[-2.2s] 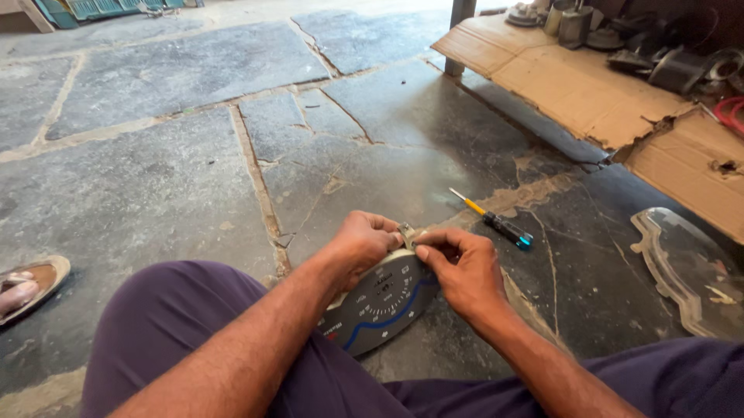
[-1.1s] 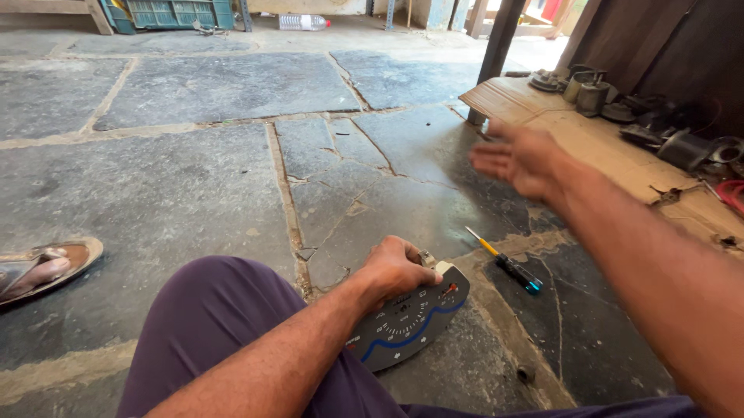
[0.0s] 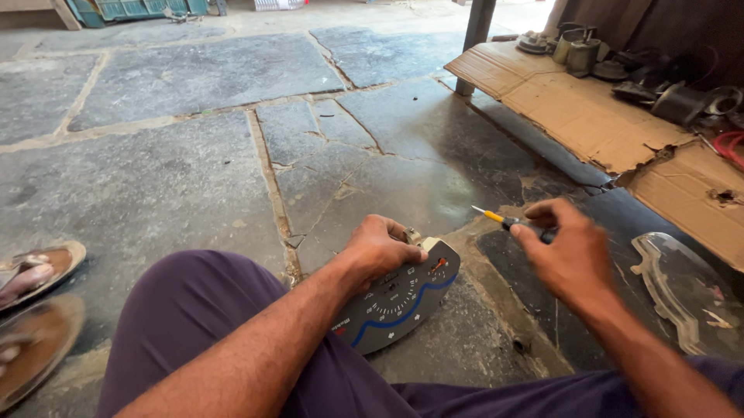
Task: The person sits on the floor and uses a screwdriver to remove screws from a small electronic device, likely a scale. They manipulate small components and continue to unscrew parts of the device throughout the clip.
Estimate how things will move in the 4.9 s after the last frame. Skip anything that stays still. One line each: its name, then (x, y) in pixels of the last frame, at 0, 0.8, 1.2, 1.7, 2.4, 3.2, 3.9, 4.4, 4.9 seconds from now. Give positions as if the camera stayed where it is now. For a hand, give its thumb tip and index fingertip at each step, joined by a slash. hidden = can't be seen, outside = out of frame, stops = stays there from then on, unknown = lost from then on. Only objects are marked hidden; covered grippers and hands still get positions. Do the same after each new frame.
yellow and black screwdriver: (514, 225) (492, 265) (491, 266) (494, 266) (494, 267) (485, 263) (475, 270) (473, 272) (479, 271)
left hand: (423, 255)/(411, 247) (426, 264)/(414, 251) (428, 261)/(416, 253) (412, 246)/(420, 245) (410, 240)/(415, 240) (427, 262)/(428, 250) (429, 264)/(411, 240) (427, 262)/(421, 260) (424, 264)/(410, 256)
right hand: (516, 226)/(529, 214) (500, 269)/(514, 255) (497, 270)/(511, 256) (502, 270)/(516, 255) (504, 269)/(516, 254) (494, 272)/(507, 256) (482, 281)/(492, 271) (476, 284)/(498, 270) (493, 276)/(513, 287)

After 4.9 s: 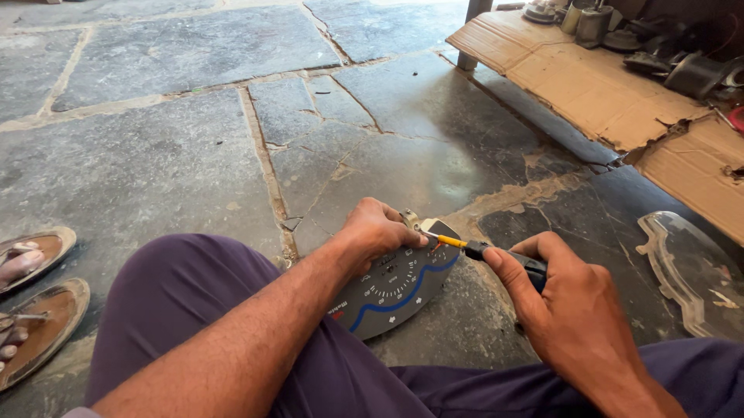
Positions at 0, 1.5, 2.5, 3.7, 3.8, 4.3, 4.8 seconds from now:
right hand: (494, 256)/(514, 267) (481, 252)/(505, 250) (479, 273)/(490, 245) (484, 270)/(476, 249) (477, 265)/(482, 247) (479, 268)/(487, 244) (486, 260)/(495, 234)

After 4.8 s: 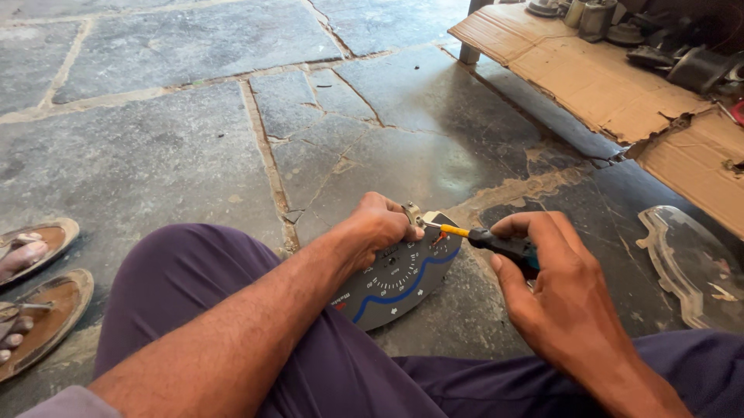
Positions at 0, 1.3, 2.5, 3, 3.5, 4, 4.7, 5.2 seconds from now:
left hand: (422, 231)/(416, 232) (405, 218)/(416, 216) (405, 208)/(408, 215) (406, 207)/(411, 212) (403, 208)/(408, 211) (405, 200)/(409, 214) (401, 212)/(406, 215) (403, 217)/(403, 223)
right hand: (488, 249)/(497, 224) (502, 252)/(507, 235) (499, 254)/(512, 234) (492, 246)/(516, 250) (524, 233)/(509, 279) (501, 253)/(498, 227) (497, 256)/(498, 235) (494, 256)/(496, 221)

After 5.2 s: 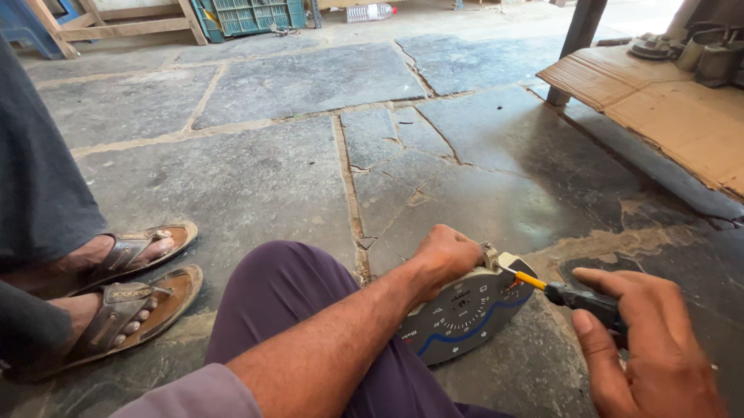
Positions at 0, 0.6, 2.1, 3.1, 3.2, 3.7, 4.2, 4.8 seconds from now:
yellow and black screwdriver: (560, 294) (547, 302) (544, 299) (541, 291) (547, 289) (542, 282) (554, 285) (645, 153)
left hand: (481, 258)/(480, 264) (502, 252)/(484, 268) (504, 257)/(483, 270) (488, 238)/(478, 236) (488, 238)/(478, 224) (496, 241)/(487, 238) (491, 246)/(486, 239) (495, 262)/(481, 236)
right hand: (582, 314)/(587, 278) (555, 320)/(575, 297) (556, 312)/(584, 308) (542, 327)/(544, 289) (547, 324)/(546, 285) (541, 314)/(536, 280) (544, 300)/(556, 265) (654, 181)/(655, 169)

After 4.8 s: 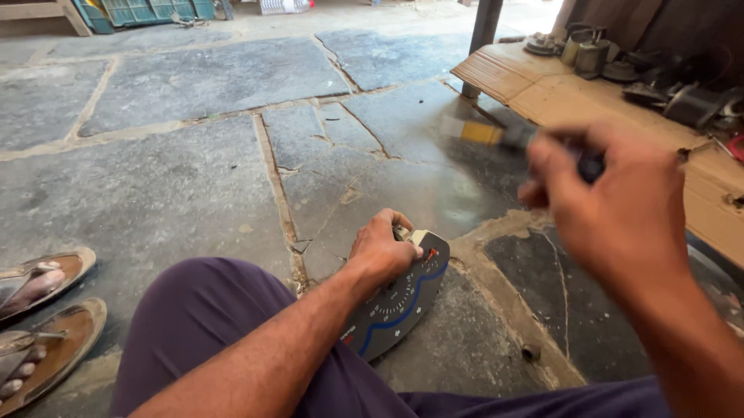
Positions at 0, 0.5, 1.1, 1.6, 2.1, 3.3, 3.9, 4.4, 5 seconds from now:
grey speedometer instrument cluster: (395, 295) (397, 297) (398, 298) (399, 298) (395, 298) (389, 311) (392, 310) (398, 309) (395, 303)
yellow and black screwdriver: (521, 139) (488, 255) (488, 261) (492, 266) (487, 268) (487, 349) stops
left hand: (420, 253)/(404, 229) (425, 259)/(406, 221) (429, 259)/(418, 234) (429, 260)/(418, 233) (410, 249)/(425, 245) (414, 238)/(423, 246) (403, 235)/(410, 231) (401, 229)/(403, 241) (403, 234)/(407, 241)
right hand: (534, 163)/(535, 153) (503, 261)/(524, 239) (504, 265)/(517, 251) (495, 275)/(490, 260) (491, 282)/(493, 263) (428, 262)/(439, 263) (433, 268)/(443, 267) (446, 266)/(453, 260) (449, 267)/(450, 257)

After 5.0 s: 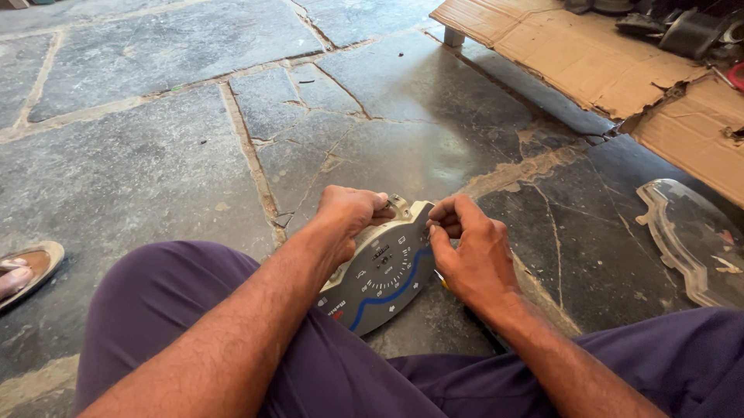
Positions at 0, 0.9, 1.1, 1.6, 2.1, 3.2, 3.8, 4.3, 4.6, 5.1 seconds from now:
grey speedometer instrument cluster: (379, 268) (381, 275) (382, 274) (387, 276) (388, 278) (388, 281) (388, 277) (388, 276) (382, 279) (382, 282)
left hand: (383, 196)/(389, 202) (398, 203)/(406, 209) (399, 205)/(405, 211) (407, 208)/(409, 218) (414, 213)/(414, 224) (414, 174)/(421, 231) (427, 210)/(418, 222) (425, 207)/(418, 231) (417, 200)/(414, 231) (417, 205)/(401, 214)
right hand: (433, 226)/(434, 216) (420, 234)/(423, 221) (420, 235)/(424, 222) (425, 232)/(426, 224) (427, 235)/(431, 225) (431, 235)/(434, 230) (431, 232)/(433, 227) (422, 232)/(429, 224) (411, 226)/(418, 217) (412, 226)/(419, 219)

